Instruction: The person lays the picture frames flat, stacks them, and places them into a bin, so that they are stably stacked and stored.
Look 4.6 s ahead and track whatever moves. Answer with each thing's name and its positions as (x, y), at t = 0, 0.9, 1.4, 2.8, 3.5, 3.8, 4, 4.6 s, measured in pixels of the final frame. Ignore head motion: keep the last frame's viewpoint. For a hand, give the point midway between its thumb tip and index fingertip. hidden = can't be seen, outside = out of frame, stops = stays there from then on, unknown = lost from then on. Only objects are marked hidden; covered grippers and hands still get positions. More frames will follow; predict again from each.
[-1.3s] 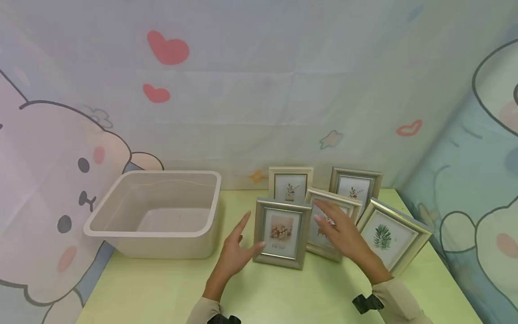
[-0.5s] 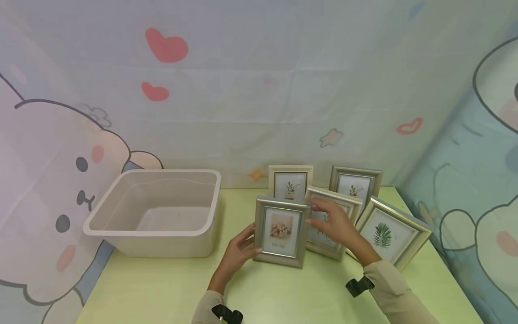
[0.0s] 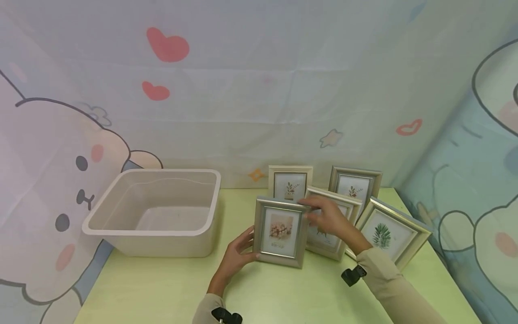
silver frame with pink flower picture: (280, 231) (284, 234) (280, 223) (278, 220) (277, 226) (276, 229) (279, 236) (281, 239)
left hand: (255, 235) (258, 239) (250, 239) (246, 231) stops
right hand: (298, 206) (300, 206) (303, 200) (310, 204) (309, 213) (308, 217) stops

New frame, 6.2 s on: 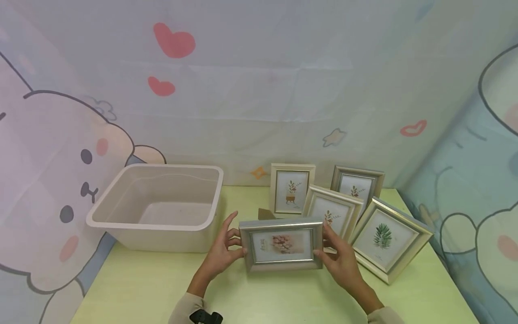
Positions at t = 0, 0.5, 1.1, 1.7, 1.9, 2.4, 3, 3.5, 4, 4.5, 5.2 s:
silver frame with pink flower picture: (282, 245) (284, 247) (289, 258) stops
left hand: (242, 226) (243, 226) (252, 233) (251, 232) (249, 233) (248, 233) (251, 232) (250, 231) (248, 233) stops
right hand: (314, 233) (318, 241) (325, 252) (323, 250) (324, 251) (324, 252) (325, 252) (326, 252) (326, 252) (323, 254) (320, 253)

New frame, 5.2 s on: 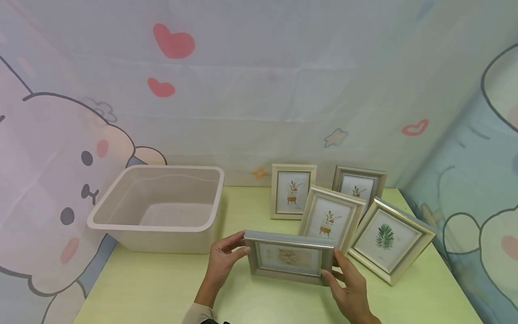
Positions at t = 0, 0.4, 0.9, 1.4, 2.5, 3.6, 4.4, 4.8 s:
silver frame with pink flower picture: (289, 257) (286, 262) (285, 268) (285, 273) (282, 280) stops
left hand: (248, 237) (247, 234) (249, 244) (248, 252) (246, 259) stops
right hand: (322, 254) (318, 254) (316, 257) (314, 258) (309, 267) stops

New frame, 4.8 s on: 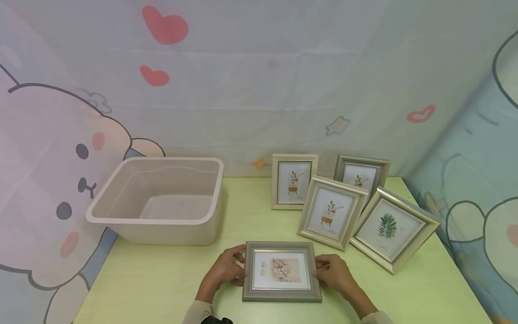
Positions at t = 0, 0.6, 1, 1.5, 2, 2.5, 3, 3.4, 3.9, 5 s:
left hand: (246, 254) (245, 254) (243, 239) (268, 219) (289, 211) (294, 212) (300, 213) (301, 212) (300, 211) (294, 215)
right hand: (309, 261) (309, 260) (319, 245) (343, 207) (351, 190) (348, 191) (343, 188) (340, 187) (339, 187) (344, 186)

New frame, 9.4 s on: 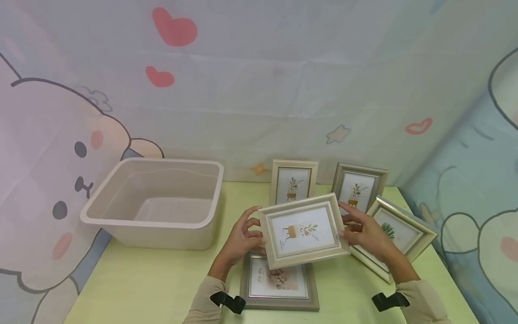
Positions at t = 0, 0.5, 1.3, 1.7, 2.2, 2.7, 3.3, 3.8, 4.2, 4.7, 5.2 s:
cream frame with potted plant picture: (303, 231) (302, 232) (301, 236) (301, 236) (302, 238) (300, 243) (296, 252) (295, 255) (298, 252) (304, 250) (304, 248)
left hand: (262, 219) (262, 219) (262, 220) (261, 219) (262, 217) (260, 226) (248, 221) (250, 224) (254, 222) (258, 221) (258, 224)
right hand: (332, 214) (331, 217) (331, 222) (333, 224) (335, 229) (335, 238) (332, 243) (330, 246) (334, 245) (337, 244) (340, 243)

